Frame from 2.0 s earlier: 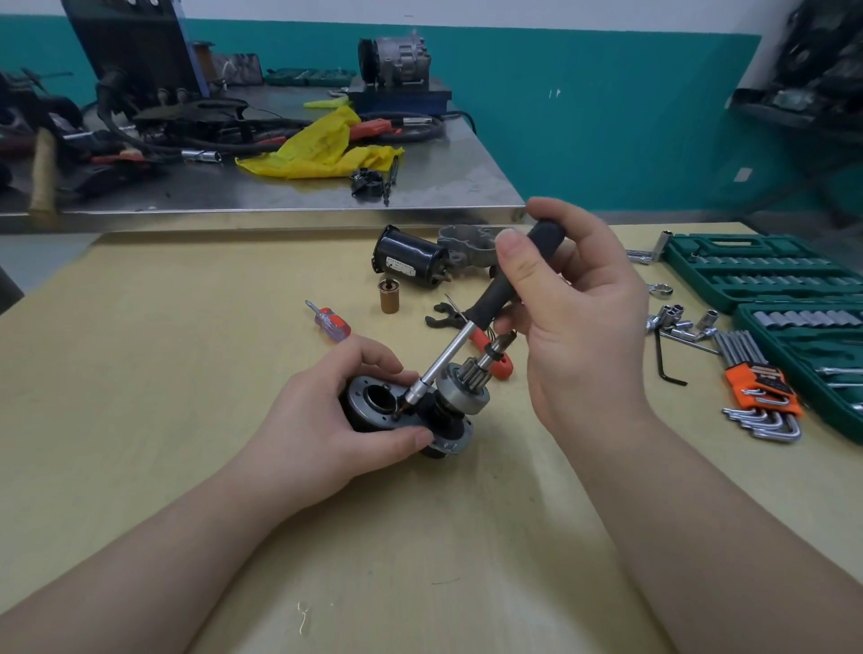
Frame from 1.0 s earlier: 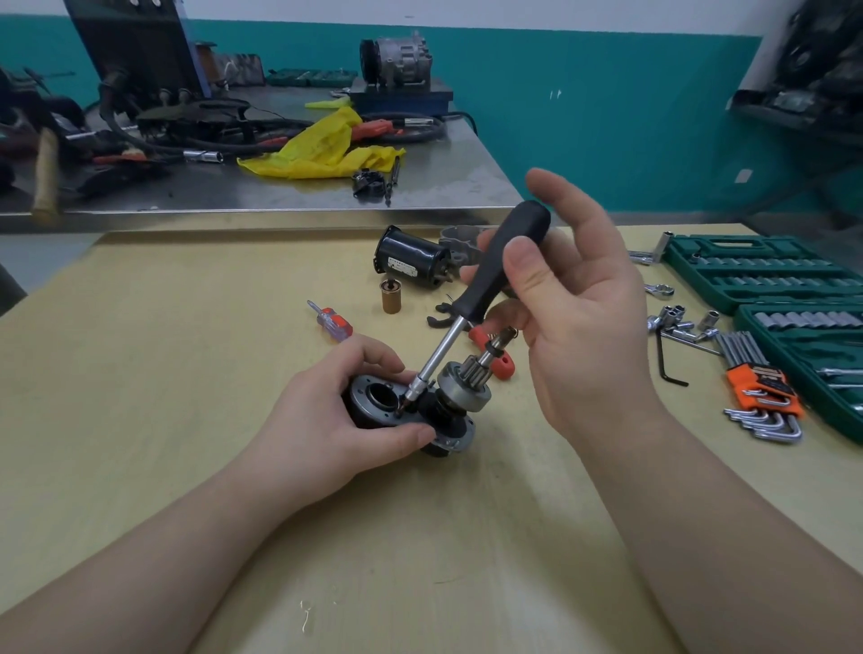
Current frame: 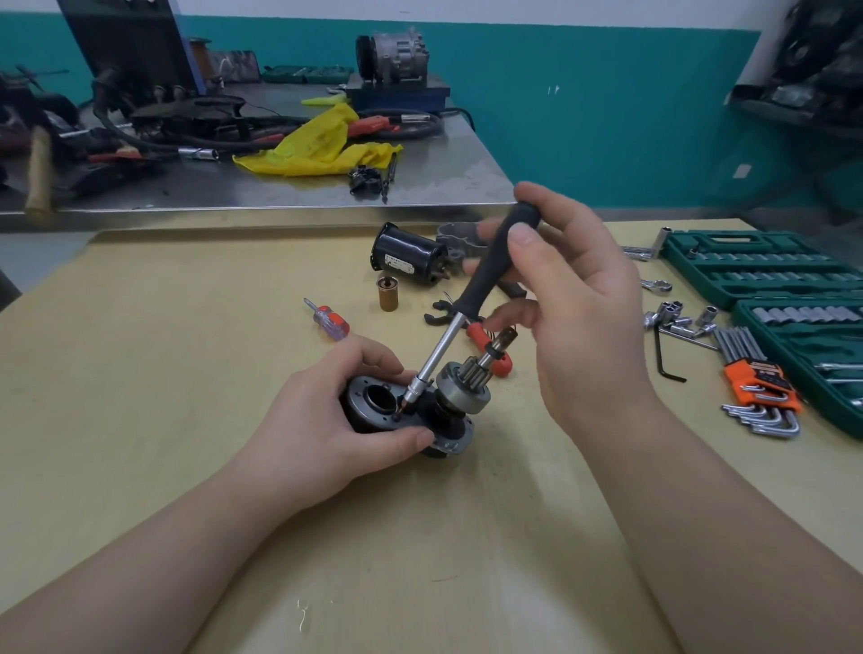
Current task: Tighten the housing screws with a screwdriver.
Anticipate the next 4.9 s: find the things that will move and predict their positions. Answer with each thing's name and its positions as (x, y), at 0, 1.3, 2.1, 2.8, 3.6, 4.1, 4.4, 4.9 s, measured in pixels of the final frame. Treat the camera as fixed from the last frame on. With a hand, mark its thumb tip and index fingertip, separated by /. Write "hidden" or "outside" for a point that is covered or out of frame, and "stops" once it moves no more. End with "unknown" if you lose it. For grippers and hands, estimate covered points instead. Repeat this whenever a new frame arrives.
left hand: (429, 440)/(403, 377) (430, 444)/(403, 381) (430, 435)/(403, 372) (429, 433)/(398, 389) (429, 439)/(398, 390) (433, 441)/(399, 392) (425, 436)/(399, 391) (422, 423)/(399, 397)
right hand: (510, 239)/(515, 195) (511, 227)/(527, 206) (516, 248)/(516, 206) (503, 253)/(508, 199) (494, 248)/(525, 196) (504, 251)/(513, 200) (504, 239)/(529, 214) (506, 262)/(501, 181)

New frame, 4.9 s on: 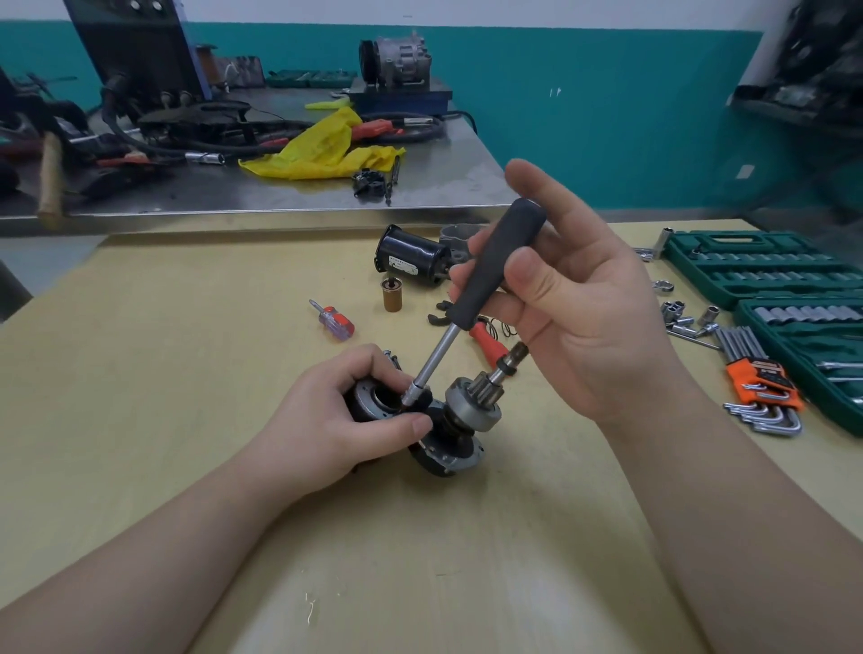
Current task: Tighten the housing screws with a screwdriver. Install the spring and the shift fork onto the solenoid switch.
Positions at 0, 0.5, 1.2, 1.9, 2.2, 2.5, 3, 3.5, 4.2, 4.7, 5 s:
starter drive and solenoid assembly: (431, 415) (433, 415) (433, 415) (417, 408) (417, 406) (417, 406) (415, 408) (236, 306) (247, 320) (250, 323) (253, 323)
black-handled screwdriver: (468, 307) (477, 309) (583, 283) (590, 291) (563, 298) (561, 302) (555, 303) stops
left hand: (427, 420)/(404, 395) (425, 415)/(406, 397) (421, 415)/(413, 394) (415, 415)/(399, 388) (414, 419)/(395, 392) (419, 424)/(407, 384) (426, 463)/(408, 362) (251, 303)/(219, 283) (272, 309)/(236, 306) (259, 324)/(237, 325) (256, 323)/(244, 316)
right hand: (508, 262)/(503, 184) (497, 250)/(511, 241) (627, 222)/(640, 218) (608, 293)/(631, 269) (574, 323)/(563, 290) (576, 334)/(549, 295) (490, 326)/(479, 309) (487, 338)/(465, 320) (488, 343)/(465, 322) stops

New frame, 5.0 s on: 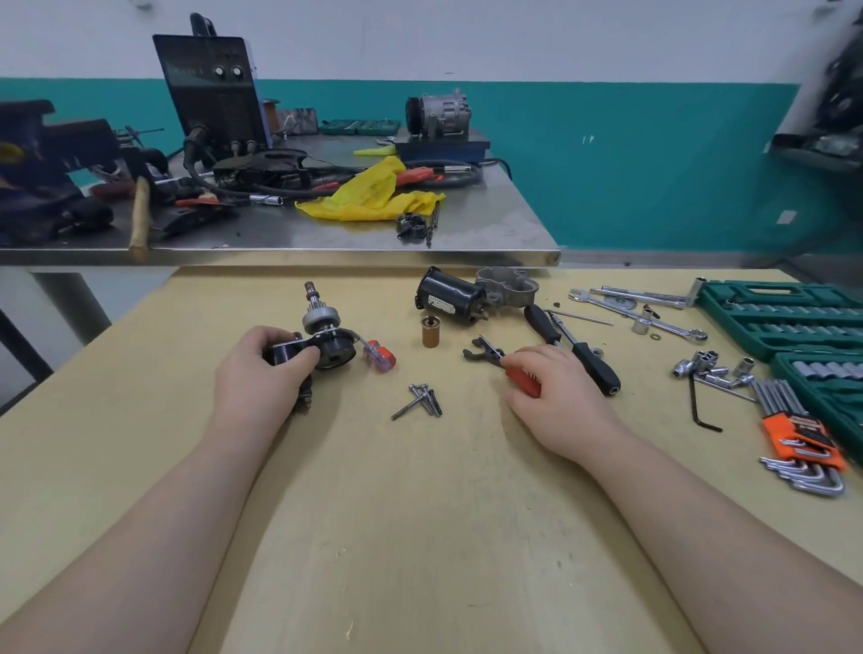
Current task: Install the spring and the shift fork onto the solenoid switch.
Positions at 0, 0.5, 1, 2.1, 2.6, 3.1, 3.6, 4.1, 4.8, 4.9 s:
copper-colored solenoid plunger: (430, 332) (430, 332) (430, 332) (484, 386) (482, 402) (456, 394) stops
coil spring: hidden hidden (542, 377) (535, 377) (504, 426) (486, 398) (471, 396) (458, 392) (452, 399) (453, 400)
left hand: (310, 353)/(299, 346) (292, 348)/(289, 352) (422, 326)/(425, 296) (465, 390)/(470, 374) (469, 399)/(470, 384) (441, 388)/(437, 376) (436, 382)/(440, 374) (437, 384)/(444, 377) (449, 393)/(435, 363) (455, 393)/(425, 357)
right hand: (516, 386)/(500, 360) (515, 377)/(504, 359) (546, 365)/(539, 344) (546, 363)/(520, 355) (507, 365)/(493, 362) (506, 375)/(504, 360) (507, 379)/(492, 362) (476, 389)/(475, 361) (493, 366)/(494, 375) (499, 370)/(507, 362)

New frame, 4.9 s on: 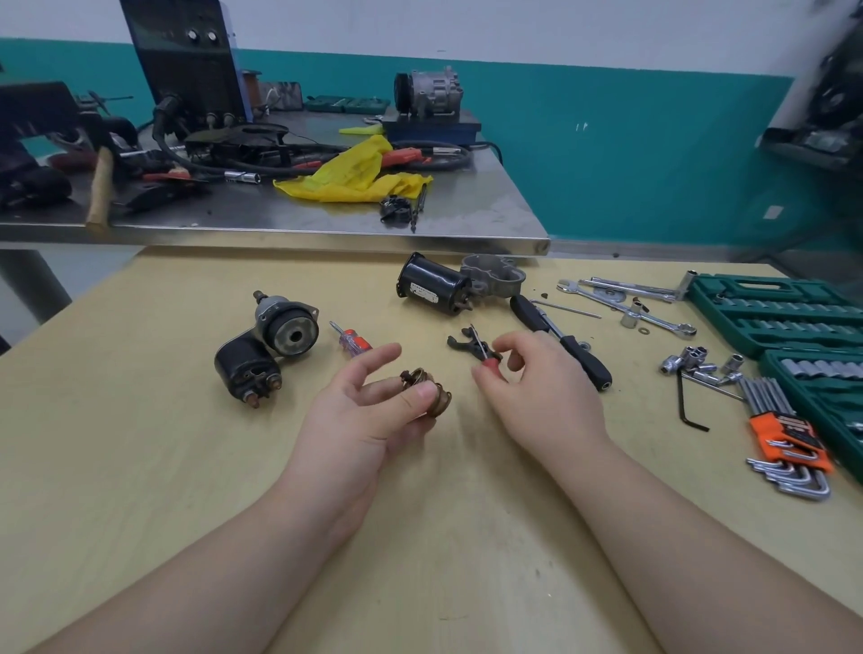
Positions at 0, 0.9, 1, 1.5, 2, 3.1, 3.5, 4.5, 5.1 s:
copper-colored solenoid plunger: (427, 394) (420, 397) (419, 397) (434, 395) (416, 380) (408, 384) (410, 378) (406, 376) (385, 358)
coil spring: (430, 396) (423, 402) (422, 402) (434, 398) (412, 384) (404, 386) (407, 381) hidden hidden
black shift fork: (469, 344) (464, 352) (472, 369) (490, 354) (492, 346) (477, 360) (476, 361) (439, 363) (415, 364)
long red-handled screwdriver: (491, 364) (504, 349) (514, 360) stops
left hand: (432, 389)/(402, 350) (431, 391)/(409, 358) (426, 384)/(405, 356) (453, 407)/(428, 367) (448, 399)/(420, 348) (442, 401)/(415, 366) (436, 392)/(416, 367) (411, 370)/(412, 366) (392, 348)/(384, 342)
right hand: (482, 364)/(490, 355) (475, 377)/(476, 375) (478, 375)/(481, 377) (492, 361)/(507, 313) (494, 368)/(492, 315) (475, 380)/(492, 331) (472, 374)/(486, 350) (452, 375)/(444, 346) (418, 387)/(431, 330)

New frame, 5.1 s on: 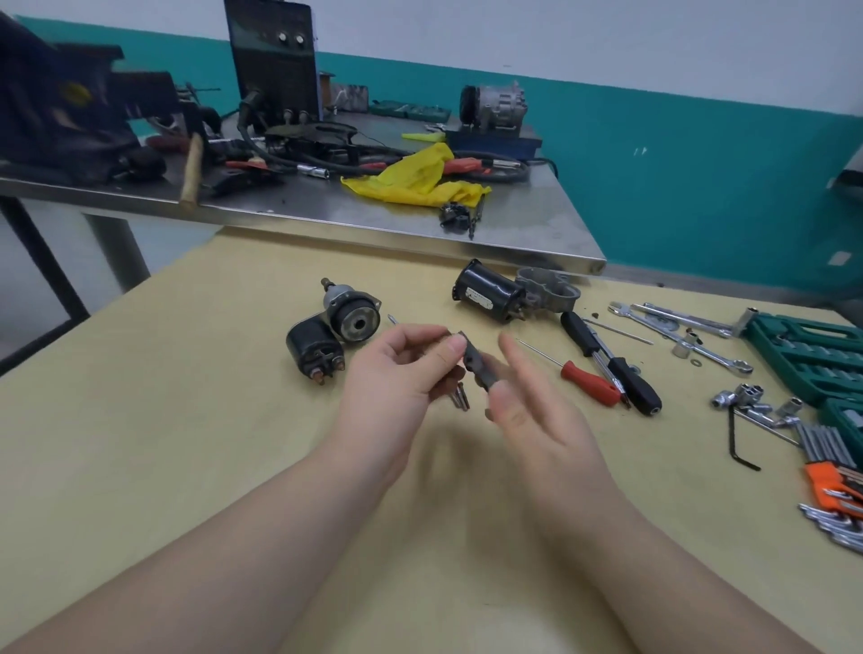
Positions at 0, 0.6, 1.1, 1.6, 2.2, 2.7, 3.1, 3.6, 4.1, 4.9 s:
starter drive and solenoid assembly: (333, 332) (333, 332) (337, 326) (341, 332) (340, 333) (340, 331) (325, 320) (314, 289) (430, 382) (442, 394)
copper-colored solenoid plunger: (449, 353) (479, 377) (499, 370) (505, 367) (511, 364) (511, 366) (508, 366) (519, 353) (535, 332) (501, 370)
coil spring: hidden (482, 377) (503, 373) (509, 370) (515, 367) (515, 369) (512, 369) (522, 355) (537, 336) (504, 374)
black shift fork: (476, 363) (483, 429) (508, 417) (513, 413) (519, 409) (518, 411) (516, 412) (517, 398) (506, 382) (479, 425)
stubby red and clear screwdriver: (396, 325) (396, 325) (396, 325) (396, 325) (425, 341) stops
left hand: (458, 345)/(450, 338) (483, 408)/(476, 343) (352, 315)/(288, 319) (332, 336)/(280, 310) (319, 357)/(317, 313) (322, 304)/(303, 314) (316, 296)/(305, 285) (313, 256)/(271, 212) (425, 321)/(430, 316) (439, 316)/(450, 336)
right hand: (486, 383)/(496, 333) (492, 390)/(470, 375) (517, 385)/(493, 390) (519, 380)/(501, 391) (525, 377)/(508, 385) (527, 379)/(506, 388) (524, 377)/(507, 388) (531, 368)/(513, 367) (544, 368)/(533, 346) (494, 393)/(500, 355)

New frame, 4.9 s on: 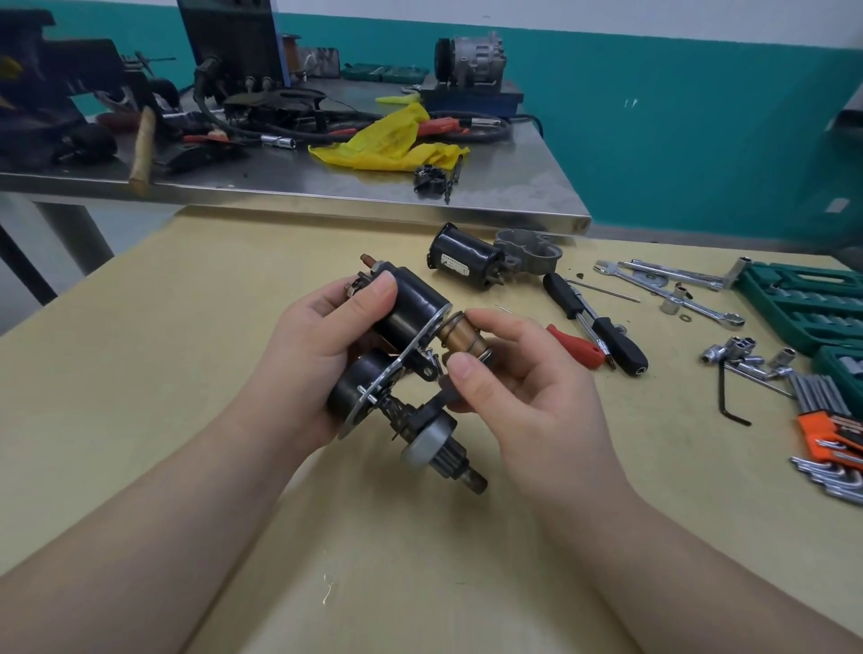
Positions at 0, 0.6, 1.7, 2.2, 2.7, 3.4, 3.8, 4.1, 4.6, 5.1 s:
starter drive and solenoid assembly: (399, 367) (406, 375) (410, 382) (401, 393) (404, 373) (440, 323) (498, 351) (460, 399) (455, 387) (454, 389)
copper-colored solenoid plunger: (461, 336) (457, 355) (464, 361) (451, 363) (447, 336) (454, 269) (466, 300) (418, 369) stops
coil spring: (465, 340) (464, 359) (470, 365) (457, 368) (454, 339) (461, 267) (468, 295) (418, 363) stops
black shift fork: (440, 398) (445, 410) (451, 419) (434, 418) (438, 388) (489, 297) (510, 288) (453, 347) stops
left hand: (392, 281)/(412, 304) (403, 287)/(416, 316) (404, 291)/(425, 309) (402, 298)/(425, 322) (389, 282)/(422, 309) (396, 284)/(390, 287) (440, 331)/(454, 312) (428, 303)/(482, 383) (440, 322)/(468, 384) (438, 311)/(465, 385)
right hand: (455, 362)/(460, 320) (448, 370)/(447, 346) (458, 394)/(465, 349) (463, 390)/(467, 314) (471, 350)/(459, 317) (497, 343)/(485, 311) (565, 287)/(534, 279) (495, 341)/(484, 305) (481, 348)/(472, 323) (480, 356)/(470, 324)

